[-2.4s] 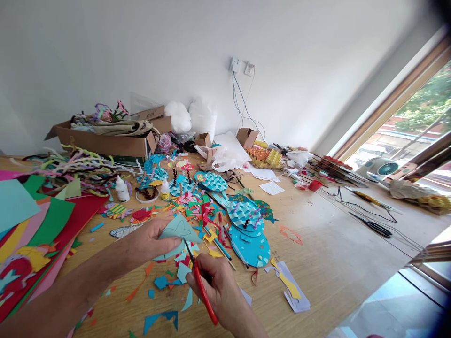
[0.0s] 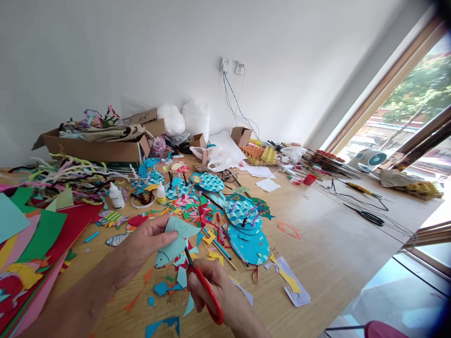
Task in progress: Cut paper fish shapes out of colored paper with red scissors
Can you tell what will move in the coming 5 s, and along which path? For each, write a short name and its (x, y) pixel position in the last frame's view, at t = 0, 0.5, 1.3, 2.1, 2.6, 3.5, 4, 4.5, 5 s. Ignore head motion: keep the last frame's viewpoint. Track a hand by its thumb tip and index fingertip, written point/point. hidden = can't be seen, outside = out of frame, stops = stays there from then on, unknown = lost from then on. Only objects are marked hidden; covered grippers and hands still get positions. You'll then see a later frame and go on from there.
red-handled scissors: (199, 278) (205, 278) (210, 282) (210, 284) (212, 286) (211, 288) (211, 289) (210, 289) (213, 292)
light blue paper with a drawn fish: (175, 240) (191, 238) (200, 236) (197, 239) (200, 240) (199, 242) (199, 243) (201, 244) (204, 247)
left hand: (184, 233)/(184, 237) (195, 230)/(196, 225) (201, 231)/(199, 224) (197, 233)/(199, 224) (201, 234)/(203, 226) (199, 235)/(201, 231) (198, 236)/(199, 236) (198, 235)/(201, 227) (203, 238)/(207, 235)
right hand: (184, 273)/(193, 293) (192, 263)/(186, 283) (198, 261)/(187, 281) (198, 265)/(191, 286) (199, 266)/(197, 294) (197, 263)/(198, 294) (195, 264)/(200, 297) (192, 267)/(197, 293) (195, 266)/(199, 292)

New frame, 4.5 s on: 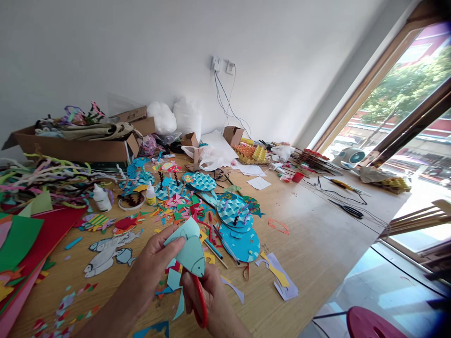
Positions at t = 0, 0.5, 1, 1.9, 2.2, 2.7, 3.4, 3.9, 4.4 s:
red-handled scissors: (199, 290) (202, 293) (203, 294) (200, 298) (201, 300) (199, 311) (223, 273) (205, 235) (204, 219)
light blue paper with a drawn fish: (190, 245) (193, 248) (192, 250) (189, 256) (189, 260) (188, 272) (179, 285) (174, 263) (166, 221)
left hand: (187, 236)/(191, 228) (192, 239)/(196, 236) (190, 238)/(193, 234) (192, 242)/(188, 254) (194, 245)/(196, 247) (192, 251)/(194, 257) (190, 263)/(186, 272) (174, 240)/(169, 258) (185, 224)/(185, 215)
right hand: (180, 269)/(186, 295) (183, 268)/(189, 295) (182, 272)/(191, 298) (179, 276)/(176, 297) (177, 276)/(179, 298) (177, 283)/(174, 303) (205, 272)/(209, 278) (189, 247)/(195, 242) (183, 216)/(190, 214)

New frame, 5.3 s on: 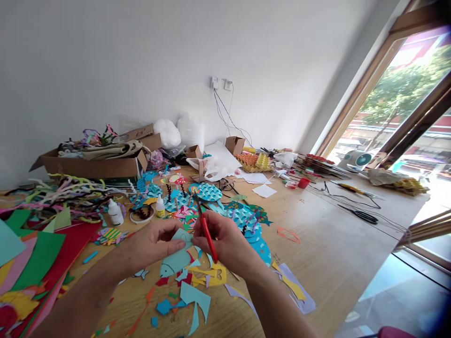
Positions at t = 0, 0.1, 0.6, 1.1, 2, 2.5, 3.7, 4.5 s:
red-handled scissors: (206, 230) (204, 228) (210, 233) (210, 276) (210, 286) (209, 287) (212, 292) (212, 295)
light blue paper with a drawn fish: (178, 256) (176, 259) (188, 245) (191, 247) (191, 252) (194, 253) (196, 257) (198, 261)
left hand: (186, 239)/(185, 244) (191, 242)/(190, 247) (191, 230)/(189, 240) (187, 232)/(185, 244) (190, 233)/(184, 249) (191, 235)/(187, 249) (196, 237)/(192, 252) (197, 242)/(192, 258)
right hand: (192, 242)/(198, 236) (190, 241)/(197, 233) (191, 241)/(199, 234) (187, 251)/(191, 272) (188, 260)/(187, 281) (190, 258)/(191, 286) (192, 263)/(192, 290) (192, 267)/(185, 288)

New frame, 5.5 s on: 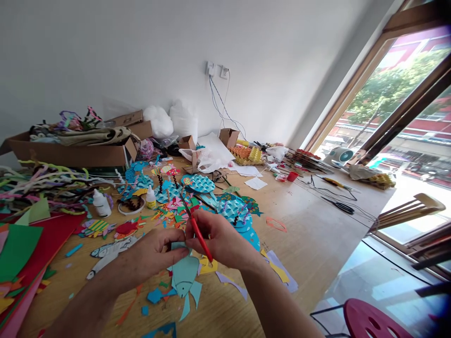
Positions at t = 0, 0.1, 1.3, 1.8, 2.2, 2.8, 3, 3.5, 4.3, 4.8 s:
red-handled scissors: (197, 230) (204, 219) (193, 245) (182, 264) (182, 260) (183, 260) (184, 260) (187, 263) stops
light blue paper with a drawn fish: (185, 269) (184, 258) (148, 217) (148, 218) (151, 220) (153, 220) (154, 221) (155, 220) (158, 214) (160, 216)
left hand: (191, 247)/(190, 257) (185, 233)/(185, 248) (168, 213)/(166, 214) (171, 211)/(170, 220) (173, 215)/(171, 211) unknown
right hand: (185, 242)/(191, 235) (190, 230)/(196, 224) (179, 231)/(182, 248) (166, 248)/(176, 270) (168, 247)/(172, 266) (169, 247)/(173, 266) (171, 248)/(174, 267) (172, 248)/(180, 270) (174, 251)/(185, 273) (173, 255)/(184, 274)

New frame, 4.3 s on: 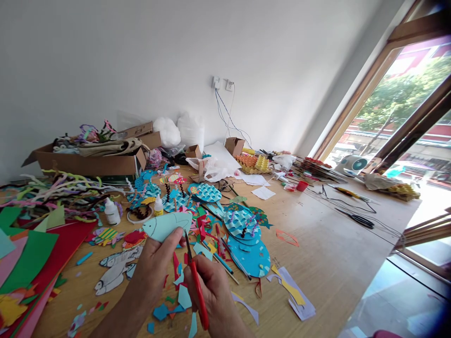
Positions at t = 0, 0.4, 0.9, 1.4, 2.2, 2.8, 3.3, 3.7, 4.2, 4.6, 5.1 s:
red-handled scissors: (196, 278) (197, 280) (200, 283) (199, 283) (198, 285) (208, 283) (207, 285) (211, 287) (210, 285) (212, 286) (212, 290)
light blue paper with a drawn fish: (168, 225) (169, 227) (171, 229) (172, 229) (173, 231) (175, 239) (172, 247) (176, 249) (183, 254) (186, 259) (188, 261)
left hand: (180, 229)/(180, 230) (182, 231)/(181, 242) (182, 234)/(184, 239) (182, 232)/(184, 242) (183, 236)/(184, 240) (171, 226)/(178, 227) (179, 247)/(181, 246) (188, 248)/(184, 253) (192, 241)/(188, 251) (198, 242)/(194, 252) (201, 243)/(198, 255)
right hand: (183, 265)/(194, 289) (182, 268)/(193, 290) (184, 268)/(198, 295) (185, 273)/(196, 296) (185, 274)/(198, 295) (195, 273)/(210, 291) (196, 278)/(213, 294) (196, 278)/(209, 297) (200, 272)/(199, 293) (200, 272)/(192, 295) (200, 271)/(193, 295)

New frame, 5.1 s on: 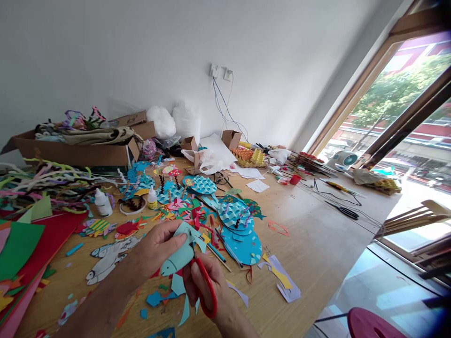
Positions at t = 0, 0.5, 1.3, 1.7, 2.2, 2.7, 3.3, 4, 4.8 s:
red-handled scissors: (204, 278) (203, 278) (202, 279) (202, 280) (203, 281) (204, 286) (206, 289) (224, 251) (223, 236)
light blue paper with a drawn fish: (180, 251) (182, 252) (180, 253) (178, 255) (178, 259) (173, 267) (169, 277) (187, 271) (187, 224)
left hand: (194, 233)/(190, 245) (194, 233)/(192, 245) (191, 234)/(185, 247) (192, 236)/(184, 249) (191, 238)/(184, 253) (190, 247)/(186, 259) (188, 257)/(187, 266) (199, 264)/(189, 269) (198, 226)/(187, 239)
right hand: (192, 260)/(185, 282) (193, 262)/(190, 285) (190, 263)/(188, 285) (188, 259)/(190, 285) (187, 263)/(194, 289) (187, 271)/(199, 296) (193, 282)/(209, 300) (204, 263)/(210, 254) (209, 233)/(213, 237)

